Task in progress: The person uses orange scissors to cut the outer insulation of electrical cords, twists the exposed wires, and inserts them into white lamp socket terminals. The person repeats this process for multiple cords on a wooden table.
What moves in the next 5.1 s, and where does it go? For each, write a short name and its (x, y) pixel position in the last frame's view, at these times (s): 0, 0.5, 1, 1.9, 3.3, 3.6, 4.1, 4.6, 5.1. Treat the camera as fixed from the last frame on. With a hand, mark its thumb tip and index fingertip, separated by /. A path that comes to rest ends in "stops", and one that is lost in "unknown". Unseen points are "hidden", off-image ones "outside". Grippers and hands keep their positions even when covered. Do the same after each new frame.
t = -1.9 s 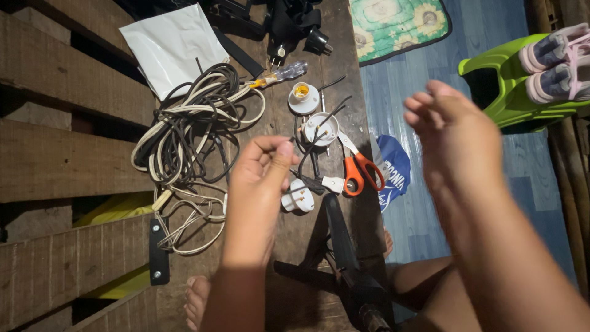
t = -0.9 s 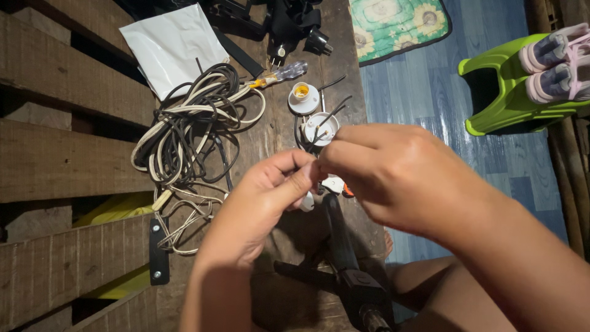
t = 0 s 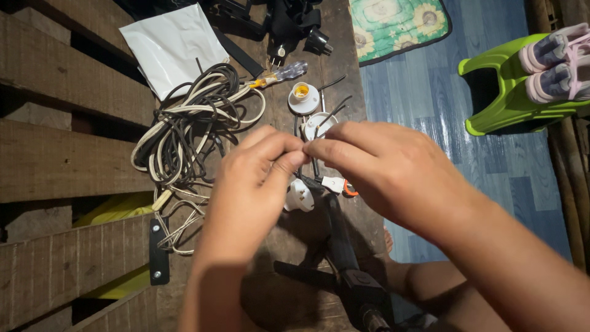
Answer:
short black wire piece: (303, 150) (308, 154) (312, 157) (332, 160) (311, 181) (306, 189) (314, 176) (318, 187) (337, 159)
left hand: (299, 154)/(297, 152) (310, 164)/(309, 165) (316, 161)/(303, 155) (326, 161)/(319, 158) (298, 188)/(295, 186) (296, 199)/(289, 205) (307, 180)/(302, 178) (311, 193)/(302, 195) (321, 160)/(323, 150)
right hand: (343, 164)/(313, 146) (356, 182)/(327, 170) (321, 154)/(326, 164) (341, 164)/(345, 157) (323, 183)/(331, 179) (316, 186)/(320, 199) (328, 182)/(327, 175) (336, 183)/(331, 173) (347, 150)/(341, 161)

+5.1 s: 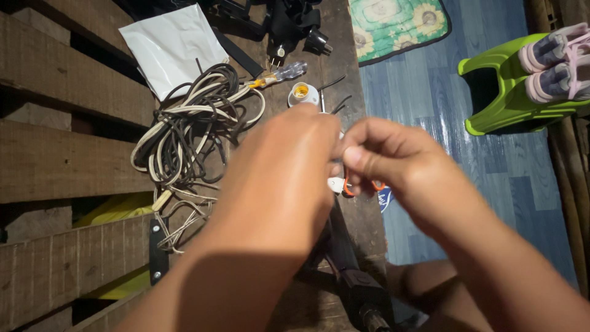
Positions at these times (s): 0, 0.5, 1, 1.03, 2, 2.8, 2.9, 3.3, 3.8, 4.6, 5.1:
short black wire piece: (337, 160) (315, 174) (315, 184) (316, 184) (314, 164) (314, 164) (315, 162) (313, 162) (315, 164) (316, 154) (320, 159)
left hand: (321, 161)/(324, 151) (305, 173)/(307, 171) (303, 183)/(305, 180) (305, 182)/(307, 179) (305, 170)/(305, 165) (306, 169)/(309, 168) (304, 167)/(309, 165) (302, 170)/(307, 164) (304, 170)/(309, 165) (309, 160)/(308, 157) (312, 162)/(313, 160)
right hand: (348, 151)/(342, 161) (318, 164)/(317, 177) (324, 183)/(326, 182) (325, 182)/(327, 183) (335, 152)/(324, 159) (325, 158)/(319, 162) (328, 152)/(319, 156) (326, 157)/(317, 164) (329, 158)/(319, 164) (334, 159)/(327, 150) (333, 157)/(330, 156)

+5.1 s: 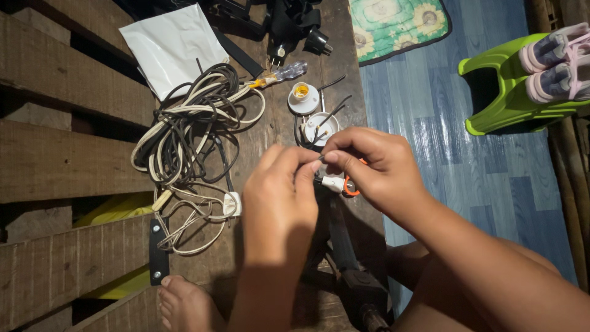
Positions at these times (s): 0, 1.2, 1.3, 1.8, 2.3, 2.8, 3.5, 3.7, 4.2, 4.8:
short black wire piece: (320, 159) (318, 162) (312, 160) (317, 162) (324, 159) (301, 166) (284, 164) (300, 157) (306, 154) (307, 154)
white lamp socket with brass terminals: hidden hidden hidden hidden hidden (300, 196) (304, 152) (312, 152) (318, 153) (319, 154)
left hand: (311, 162)/(313, 159) (306, 164)/(308, 163) (301, 161)/(303, 158) (307, 165)/(308, 160) (315, 164)/(317, 156) (289, 170)/(291, 163) (277, 175)/(281, 161) (291, 166)/(292, 160) (297, 162)/(294, 159) (299, 163)/(296, 160)
right hand: (332, 156)/(330, 156) (324, 163)/(322, 170) (332, 158)/(322, 161) (326, 158)/(324, 163) (335, 156)/(333, 164) (310, 169)/(305, 159) (319, 150)/(314, 143) (324, 147)/(317, 140) (332, 146)/(326, 142) (332, 145)/(325, 140)

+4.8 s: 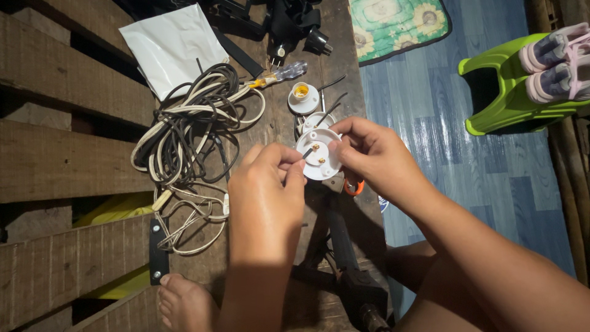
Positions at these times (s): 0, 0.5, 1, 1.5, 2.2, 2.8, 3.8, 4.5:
short black wire piece: (307, 154) (308, 157) (302, 166) (277, 168) (276, 164) (266, 160) hidden hidden
white lamp socket with brass terminals: (319, 154) (319, 157) (315, 161) (288, 161) (284, 157) (272, 153) (272, 151) (272, 145)
white lamp socket with two black leads: (319, 123) (319, 123) (319, 123) (319, 123) (315, 108) (329, 144) stops
black-handled screwdriver: hidden hidden hidden (312, 183) (319, 160) (340, 147) (319, 143) (323, 149)
left hand: (299, 163)/(296, 160) (305, 165)/(287, 139) (303, 179)/(299, 150) (278, 185)/(268, 155) (277, 180)/(265, 152) (269, 174)/(253, 149) (273, 172)/(258, 141) (279, 169)/(269, 135)
right hand: (332, 144)/(325, 139) (331, 147)/(324, 141) (327, 146)/(317, 144) (320, 198)/(323, 176) (317, 172)/(317, 156) (342, 152)/(341, 138) (347, 143)/(341, 135) (326, 159)/(338, 152)

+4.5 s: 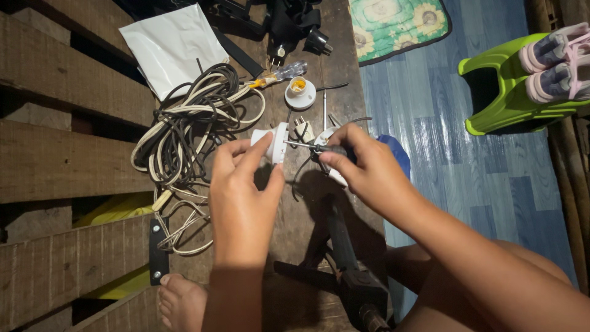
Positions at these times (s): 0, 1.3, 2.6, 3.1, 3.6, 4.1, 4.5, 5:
white lamp socket with brass terminals: (272, 145) (279, 148) (279, 151) (272, 168) (285, 155) (290, 156) (300, 153) (295, 149)
black-handled screwdriver: (324, 148) (324, 150) (322, 161) (318, 175) (321, 163) (328, 163) (332, 164) (338, 154)
left hand: (279, 168)/(269, 135) (285, 175)/(275, 142) (283, 177)/(273, 135) (275, 195)/(266, 154) (286, 182)/(275, 138) (291, 185)/(285, 144) (301, 185)/(302, 143) (299, 177)/(294, 135)
right hand: (326, 159)/(338, 151) (324, 155)/(335, 147) (321, 171)/(332, 162) (309, 185)/(319, 174) (322, 170)/(332, 167) (325, 180)/(342, 157) (339, 165)/(345, 185) (334, 163)/(348, 154)

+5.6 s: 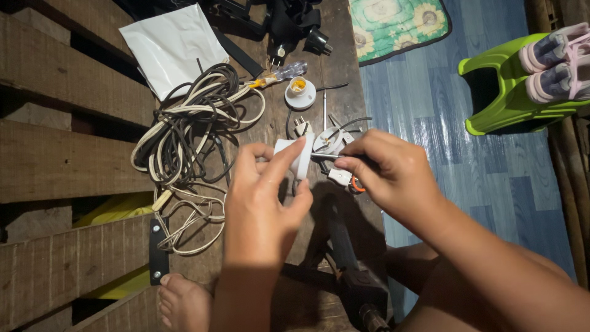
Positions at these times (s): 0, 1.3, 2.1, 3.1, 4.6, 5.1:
white lamp socket with brass terminals: (297, 155) (303, 153) (295, 162) (286, 178) (282, 161) (289, 147)
black-handled screwdriver: (337, 158) (343, 162) (322, 168) (332, 166) (308, 178) (314, 171)
left hand: (303, 184)/(301, 140) (305, 189)/(312, 142) (299, 191)/(299, 147) (257, 153)/(276, 143) (268, 148)/(274, 145) (279, 137)/(283, 133)
right hand: (339, 163)/(347, 154) (342, 168)/(347, 160) (327, 176)/(332, 176) (336, 176)/(326, 154) (320, 196)/(313, 177) (329, 172)/(321, 186)

